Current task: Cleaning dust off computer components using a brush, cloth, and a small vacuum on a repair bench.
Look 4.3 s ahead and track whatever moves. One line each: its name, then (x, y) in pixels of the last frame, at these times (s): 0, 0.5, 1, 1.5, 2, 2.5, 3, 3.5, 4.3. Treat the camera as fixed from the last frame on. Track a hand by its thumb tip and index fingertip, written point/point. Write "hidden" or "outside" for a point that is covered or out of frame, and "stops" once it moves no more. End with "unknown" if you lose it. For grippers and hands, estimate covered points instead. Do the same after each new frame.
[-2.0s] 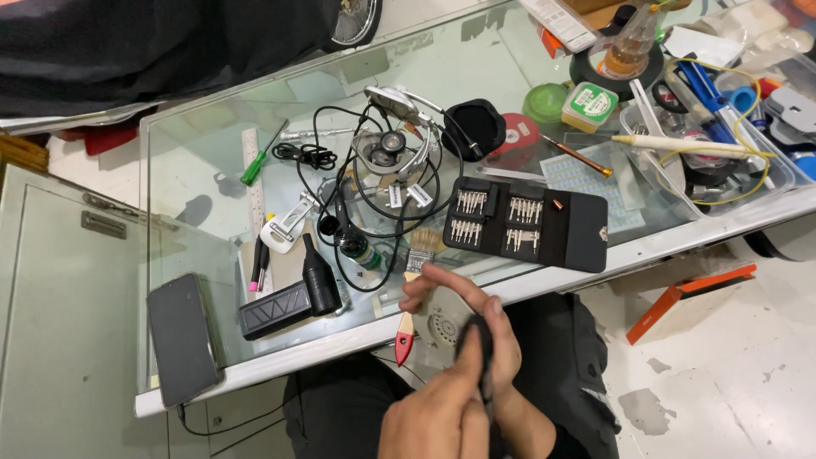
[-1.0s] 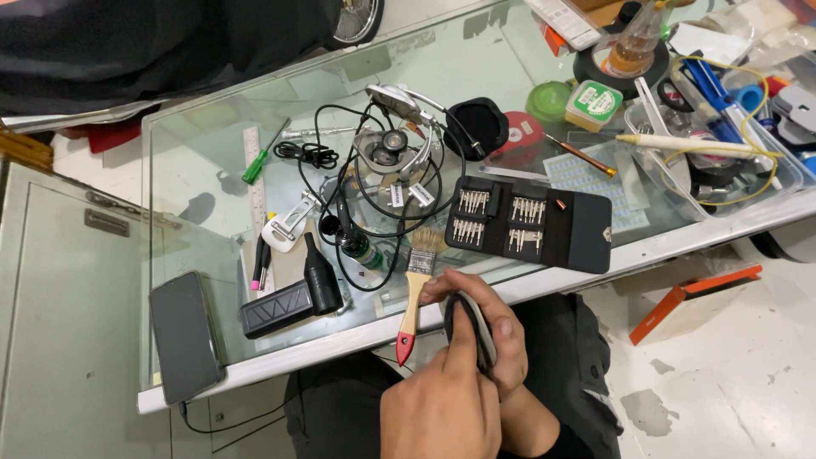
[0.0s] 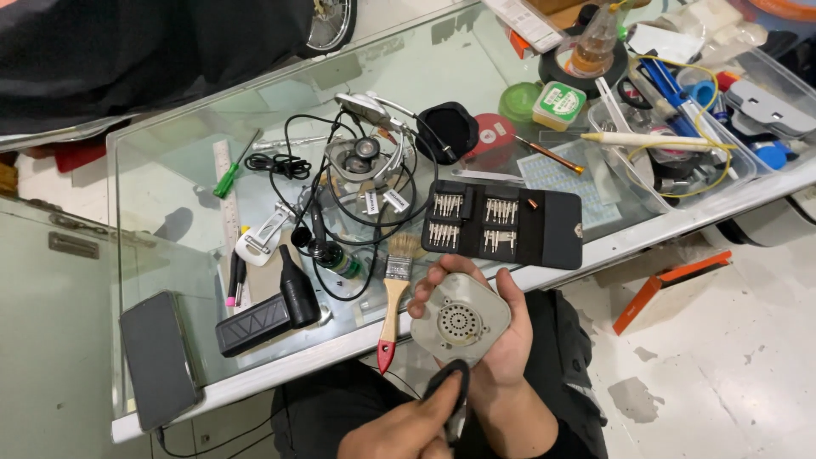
grey perforated headphone speaker plate: (460, 321) (448, 334) (449, 326) (492, 324) (470, 330) (466, 338) (476, 329) (471, 332) (462, 335)
black cleaning cloth: (449, 385) (473, 362) (460, 334) (456, 375) (472, 378) (445, 353) (475, 392) (427, 352) (407, 421)
left hand: (445, 429)/(473, 375) (467, 417)/(486, 347) (467, 389)/(466, 315) (458, 422)/(463, 352) (464, 426)/(481, 362) (457, 401)/(450, 338) (471, 404)/(475, 330) (432, 367)/(454, 332) (385, 452)/(423, 410)
right hand: (502, 271)/(447, 263) (475, 277)/(422, 274) (495, 294)/(434, 278) (539, 273)/(483, 254) (524, 285)/(459, 283) (486, 319)/(438, 288) (496, 326)/(455, 287) (482, 291)/(429, 279) (527, 259)/(460, 268)

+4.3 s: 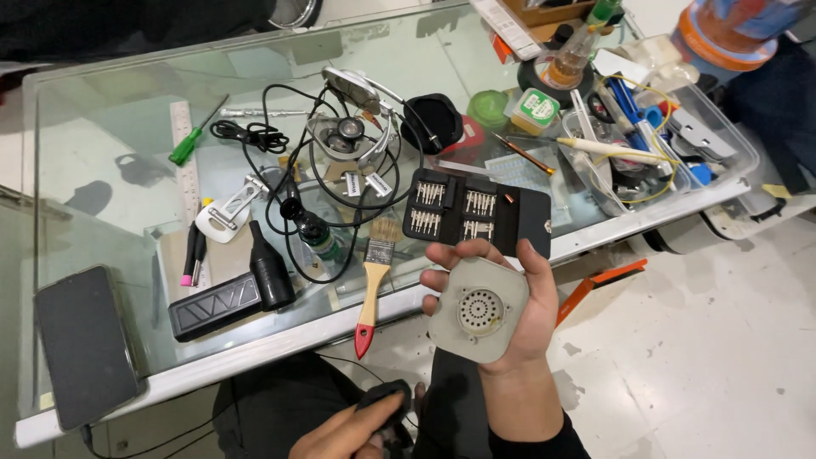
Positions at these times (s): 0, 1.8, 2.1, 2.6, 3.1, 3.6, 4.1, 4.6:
grey perforated headphone speaker plate: (479, 310) outside outside outside hidden hidden hidden hidden
black cleaning cloth: (389, 405) outside (232, 443) (366, 379) (422, 355) (314, 385) (178, 392) (113, 286)
left hand: (366, 438)/(404, 394) outside outside (303, 452)/(287, 400) (340, 409)/(353, 388) (283, 394)/(270, 325) (177, 400)/(160, 335) (106, 290)/(104, 245)

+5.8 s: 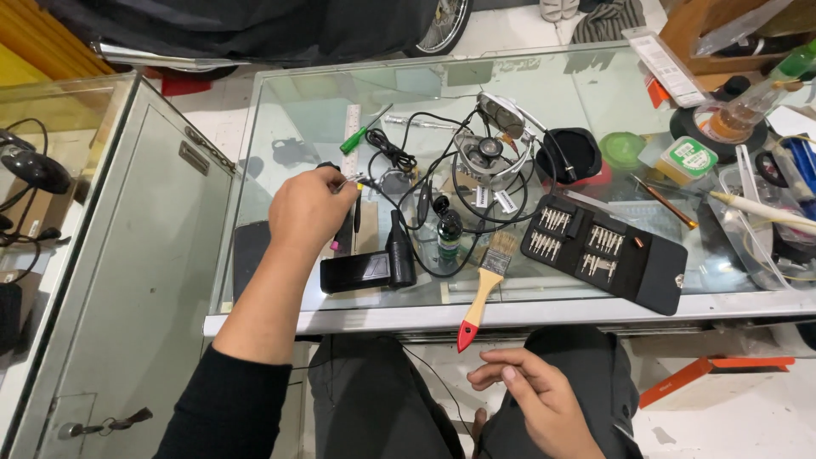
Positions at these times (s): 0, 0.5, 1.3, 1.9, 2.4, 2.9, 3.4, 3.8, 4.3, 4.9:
white and silver headphone hinge bracket: (347, 184) (360, 208) (501, 311) (491, 323) (483, 320) (579, 272) (568, 262) (628, 257) (660, 259) (567, 247)
wooden paintbrush with red tip: (487, 286) (487, 286) (487, 286) (487, 286) (487, 286) (487, 286) (487, 286) (487, 286) (487, 286) (449, 304)
left hand: (347, 188)/(350, 193) (361, 229)/(358, 221) (483, 333)/(485, 323) (469, 332)/(472, 328) (478, 340)/(478, 332) (454, 347)/(463, 321) (439, 344)/(456, 341) (453, 335)/(463, 324) (464, 305)/(456, 288) (454, 341)/(471, 323)
right hand: (507, 369)/(483, 359) (501, 349)/(475, 343) (501, 312)/(478, 293) (480, 347)/(479, 306) (483, 333)/(475, 312) (592, 276)/(586, 252) (582, 259)/(582, 256) (643, 266)/(644, 252) (669, 266)/(666, 245) (561, 269)/(553, 261)

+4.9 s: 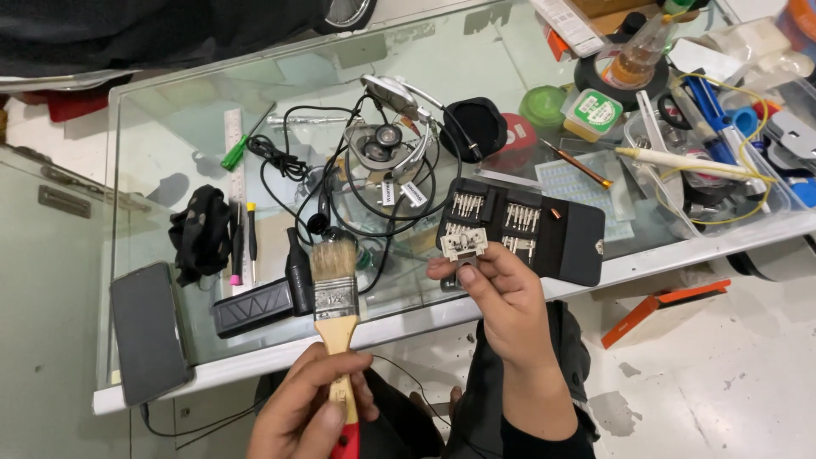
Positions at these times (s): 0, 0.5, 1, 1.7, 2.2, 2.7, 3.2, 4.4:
white and silver headphone hinge bracket: (463, 250) (425, 264) (429, 282) (430, 278) (435, 286) (431, 285) (431, 286) (463, 275)
wooden paintbrush with red tip: (338, 344) (335, 385) (371, 340) (366, 341) (395, 329) (378, 313) (401, 360) (370, 397)
left hand: (345, 389)/(368, 359) (350, 375)/(363, 345) (384, 316)/(387, 312) (399, 319)/(393, 309) (421, 312)/(416, 301) (403, 298)/(392, 295) (414, 338)/(419, 342) (401, 360)/(399, 379)
right hand: (465, 271)/(458, 263) (431, 280)/(424, 282) (431, 297)/(425, 307) (432, 297)/(422, 304) (426, 299)/(427, 312) (432, 300)/(417, 295) (433, 299)/(427, 311) (474, 286)/(453, 279)

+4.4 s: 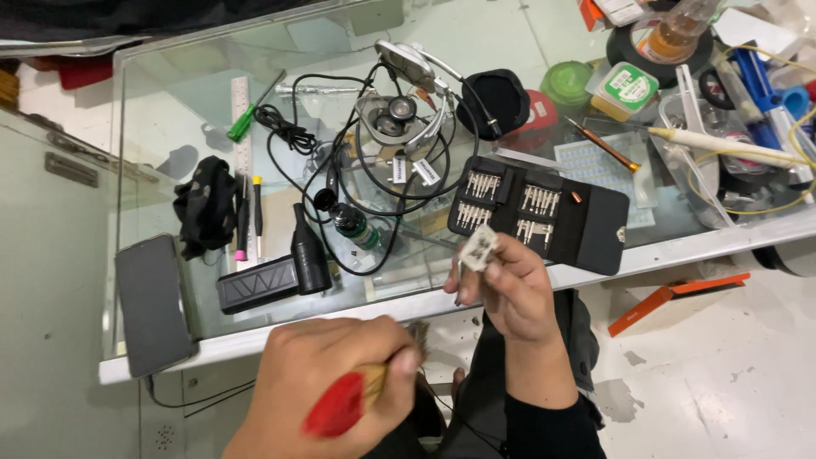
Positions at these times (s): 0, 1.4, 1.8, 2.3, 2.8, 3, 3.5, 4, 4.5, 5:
white and silver headphone hinge bracket: (476, 255) (514, 250) (485, 265) (460, 300) (464, 305) (450, 303) (449, 303) (460, 309) (479, 308) (545, 271)
wooden paintbrush with red tip: (374, 380) (415, 370) (342, 367) (397, 357) (372, 345) (352, 344) (316, 335) (363, 318) (356, 326) (410, 306)
left hand: (408, 343)/(405, 362) (437, 351)/(454, 365) (367, 332)/(396, 349) (412, 322)/(425, 338) (397, 319)/(413, 328) (376, 312)/(393, 332) (328, 297)/(363, 313) (384, 284)/(393, 304) (392, 304)/(395, 314) (403, 315)/(426, 304)
right hand: (487, 267)/(464, 258) (582, 226)/(533, 239) (496, 272)/(478, 269) (470, 314)/(460, 315) (469, 301)/(448, 305) (468, 319)/(439, 303) (462, 312)/(440, 312) (474, 317)/(442, 314) (493, 314)/(469, 307) (570, 274)/(542, 269)

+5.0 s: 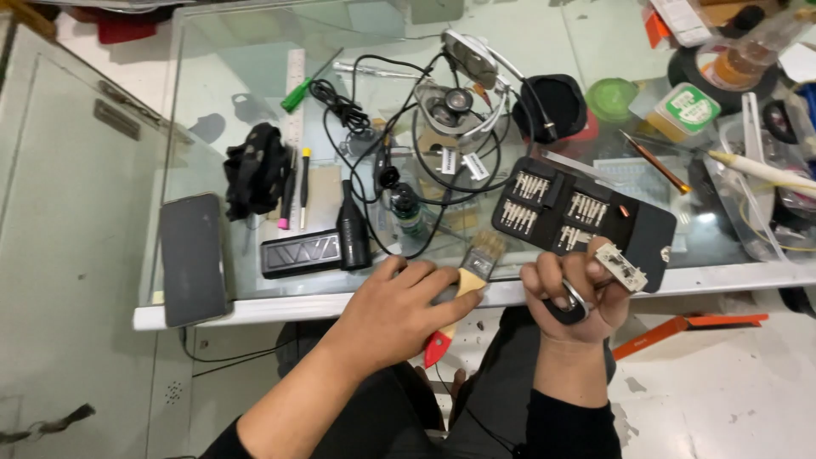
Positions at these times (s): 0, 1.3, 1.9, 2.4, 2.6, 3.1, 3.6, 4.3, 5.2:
white and silver headphone hinge bracket: (599, 278) (506, 260) (508, 237) (517, 252) (521, 251) (517, 254) (515, 256) (510, 256) (513, 264)
wooden paintbrush with red tip: (464, 293) (465, 275) stops
small black handheld vacuum: (323, 247) (338, 328) (414, 314) (485, 361) (503, 373) (501, 374) (484, 350) (508, 348) (520, 368)
left hand: (448, 303)/(476, 294) (309, 363)/(368, 307) (402, 341)/(437, 315) (477, 405)/(479, 346) (489, 417)/(488, 347) (484, 410)/(488, 343) (479, 394)/(487, 340) (499, 380)/(504, 334) (509, 406)/(505, 348)
right hand: (625, 284)/(596, 275) (499, 268)/(498, 268) (496, 247)/(488, 255) (506, 259)/(499, 248) (507, 257)/(506, 231) (508, 261)/(497, 256) (502, 261)/(492, 259) (496, 263)/(489, 261) (499, 270)/(494, 250)

